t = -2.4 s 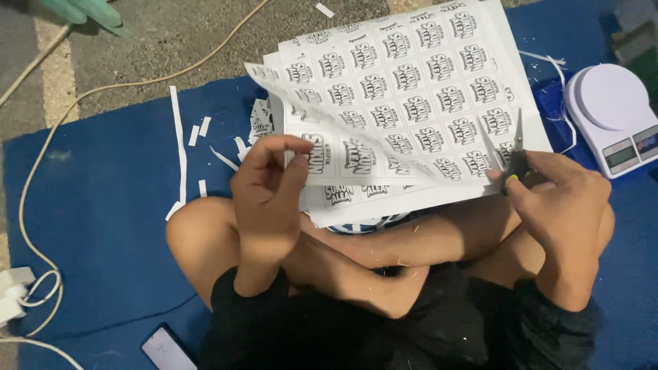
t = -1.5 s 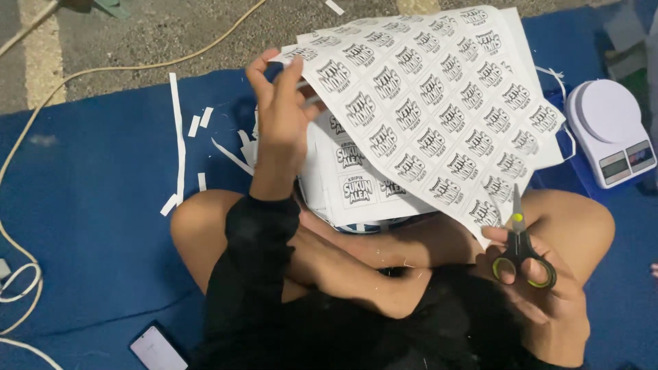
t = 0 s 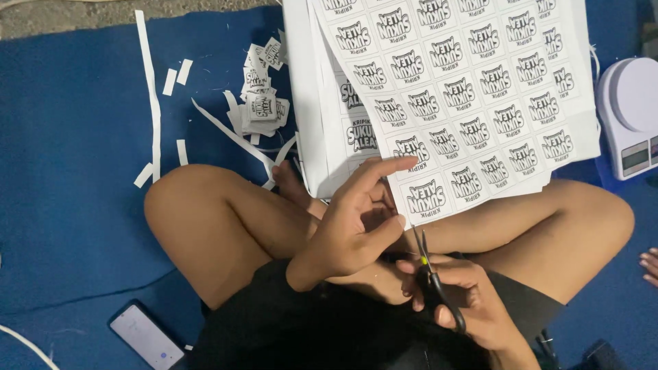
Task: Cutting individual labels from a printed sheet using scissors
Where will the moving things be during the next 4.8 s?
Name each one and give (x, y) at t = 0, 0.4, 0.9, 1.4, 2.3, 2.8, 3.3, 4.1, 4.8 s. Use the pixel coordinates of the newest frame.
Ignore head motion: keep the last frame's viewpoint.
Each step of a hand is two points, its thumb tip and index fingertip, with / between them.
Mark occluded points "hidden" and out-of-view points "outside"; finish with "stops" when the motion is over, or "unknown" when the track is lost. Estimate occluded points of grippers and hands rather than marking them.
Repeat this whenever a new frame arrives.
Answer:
black-handled scissors: (431, 280) (427, 273) (428, 268) (429, 267) stops
printed label sheet: (452, 92) (449, 97) (443, 99) (445, 98) (446, 97) (447, 98) (447, 98) (448, 98) (438, 99)
left hand: (403, 215)/(416, 163) (406, 218)/(416, 162) (404, 218)/(417, 166) (403, 224)/(417, 164) (411, 223)/(418, 163) (412, 224)/(420, 164) (412, 223)/(421, 165) (415, 227)/(424, 165) (401, 200)/(414, 178)
right hand: (438, 313)/(397, 270) (432, 305)/(395, 263) (433, 297)/(399, 258) (434, 298)/(399, 258) (434, 294)/(401, 259) (433, 295)/(400, 262) (430, 296)/(402, 257) (426, 288)/(423, 288) (432, 294)/(405, 259)

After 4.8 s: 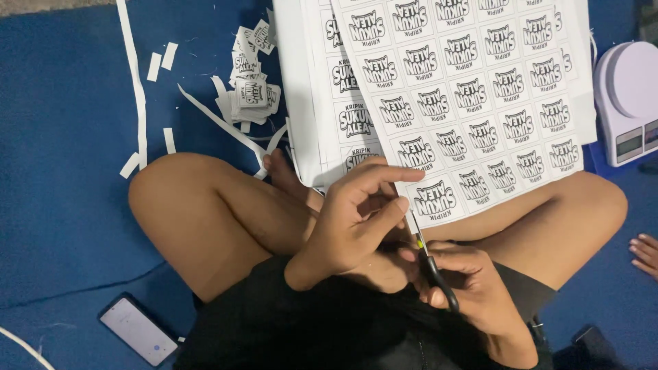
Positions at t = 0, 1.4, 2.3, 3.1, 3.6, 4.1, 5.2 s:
printed label sheet: (455, 92) (465, 94) (455, 105) (458, 104) (465, 112) (471, 122) (472, 123)
left hand: (405, 197)/(421, 176) (406, 198)/(425, 166) (406, 213)/(419, 175) (409, 217)/(425, 173) (414, 226)/(432, 182) (416, 233)/(434, 177) (421, 227)/(436, 175)
right hand: (428, 296)/(401, 257) (419, 290)/(402, 244) (415, 297)/(402, 256) (422, 294)/(402, 254) (430, 288)/(422, 286) (424, 291)/(419, 238) (429, 292)/(420, 233)

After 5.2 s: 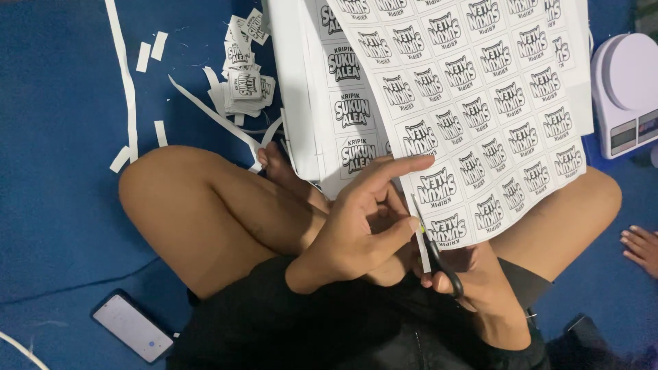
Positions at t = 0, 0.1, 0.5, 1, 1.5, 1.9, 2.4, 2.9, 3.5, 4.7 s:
black-handled scissors: (431, 248) (428, 247) (426, 244) (425, 243) (424, 240) (424, 233) (422, 261) (459, 261) (445, 272) (442, 272)
printed label sheet: (462, 109) (462, 111) (462, 109) (456, 115) (456, 115) (459, 114) (448, 107) (455, 108) (461, 117) (463, 118)
left hand: (420, 219)/(429, 165) (417, 218)/(428, 163) (414, 217)/(428, 161) (411, 221)/(427, 164) (412, 222)/(430, 167) (412, 223)/(430, 166) (400, 184)/(414, 161) (417, 214)/(416, 165) (417, 221)/(425, 168) (414, 212)/(423, 173)
right hand: (434, 282)/(418, 223) (430, 279)/(416, 228) (425, 274)/(423, 206) (424, 273)/(418, 217) (423, 270)/(430, 195) (427, 260)/(435, 188) (418, 294)/(411, 260) (461, 302)/(455, 265) (460, 307)/(450, 295) (455, 310)/(444, 297)

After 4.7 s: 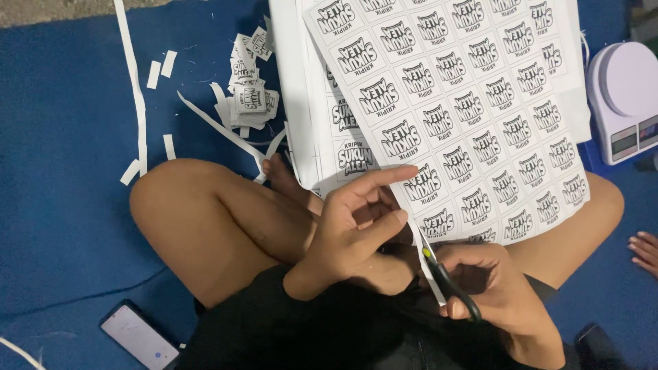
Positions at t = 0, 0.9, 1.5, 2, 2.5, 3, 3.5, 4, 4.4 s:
black-handled scissors: (437, 270) (441, 270) (438, 261) (434, 260) (431, 258) (433, 257) (435, 260) (433, 249) (425, 246)
printed label sheet: (452, 118) (450, 119) (457, 120) (460, 123) (463, 123) (467, 125) (465, 125) (460, 115) (450, 116)
left hand: (407, 212)/(415, 173) (410, 219)/(416, 172) (420, 229)/(424, 171) (420, 228)/(425, 168) (419, 232)/(429, 167) (422, 234)/(434, 170) (419, 234)/(432, 170) (416, 231)/(434, 168) (410, 230)/(426, 166)
right hand: (449, 307)/(440, 294) (454, 307)/(430, 285) (452, 300)/(437, 287) (441, 298)/(434, 279) (436, 296)/(429, 278) (436, 294)/(431, 276) (440, 299)/(434, 283) (439, 286)/(429, 267) (428, 285)/(423, 266)

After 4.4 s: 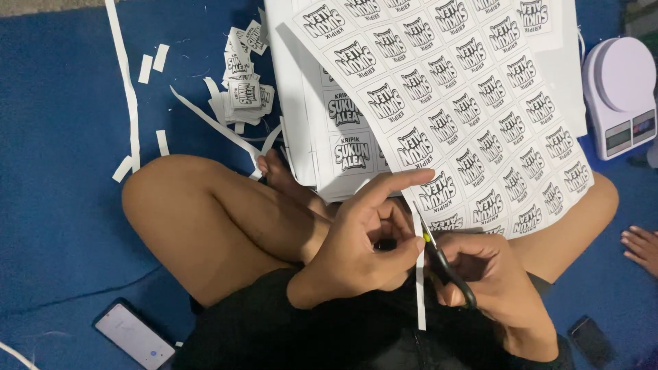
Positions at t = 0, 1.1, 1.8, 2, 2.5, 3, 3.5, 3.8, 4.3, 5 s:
black-handled scissors: (437, 256) (434, 261) (433, 263) (436, 264) (435, 261) (433, 254) (431, 247) (430, 248) (429, 252) (428, 244)
printed label sheet: (456, 123) (438, 120) (434, 130) (437, 134) (441, 134) (456, 136) (459, 138) (456, 141) (453, 143) (450, 132)
left hand: (421, 240)/(435, 175) (397, 217)/(403, 161) (400, 224)/(401, 167) (403, 228)/(404, 170) (405, 230)/(406, 172) (411, 233)/(421, 174) (413, 242)/(429, 184) (411, 236)/(413, 166) (396, 210)/(393, 156) (404, 214)/(398, 155)
right hand: (443, 296)/(436, 277) (438, 296)/(426, 275) (447, 298)/(428, 278) (448, 301)/(434, 279) (446, 298)/(433, 279) (444, 292)/(428, 270) (444, 287)/(430, 265) (440, 288)/(428, 269) (439, 292)/(428, 268) (439, 283)/(423, 259)

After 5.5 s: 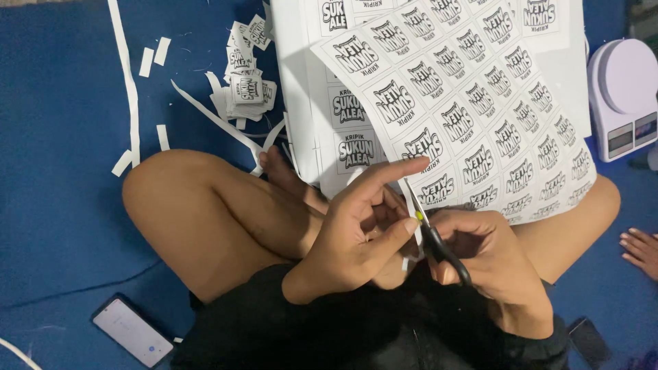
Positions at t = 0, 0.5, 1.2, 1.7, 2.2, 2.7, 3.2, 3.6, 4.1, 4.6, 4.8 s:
black-handled scissors: (430, 234) (426, 239) (424, 235) (421, 228) (419, 238) (423, 238) (420, 239) (421, 241) (424, 241) (427, 255) (426, 249)
printed label sheet: (470, 132) (462, 128) (467, 131) (472, 130) (458, 125) (453, 129) (463, 136) (465, 137) (473, 133) (462, 126) (466, 133)
left hand: (417, 220)/(423, 160) (393, 200)/(395, 140) (401, 206)/(402, 142) (401, 215)/(412, 155) (392, 211)/(399, 143) (384, 197)/(393, 152) (395, 214)/(393, 136) (394, 220)/(401, 138) (398, 230)/(414, 144) (396, 237)/(405, 138) (396, 239)/(413, 143)
right hand: (443, 274)/(432, 252) (436, 278)/(427, 257) (435, 275)/(427, 254) (431, 270)/(424, 248) (431, 279)/(419, 255) (436, 280)/(420, 253) (436, 285)/(417, 251) (434, 289)/(417, 252) (422, 288)/(420, 254) (438, 304)/(424, 265) (439, 301)/(418, 256)

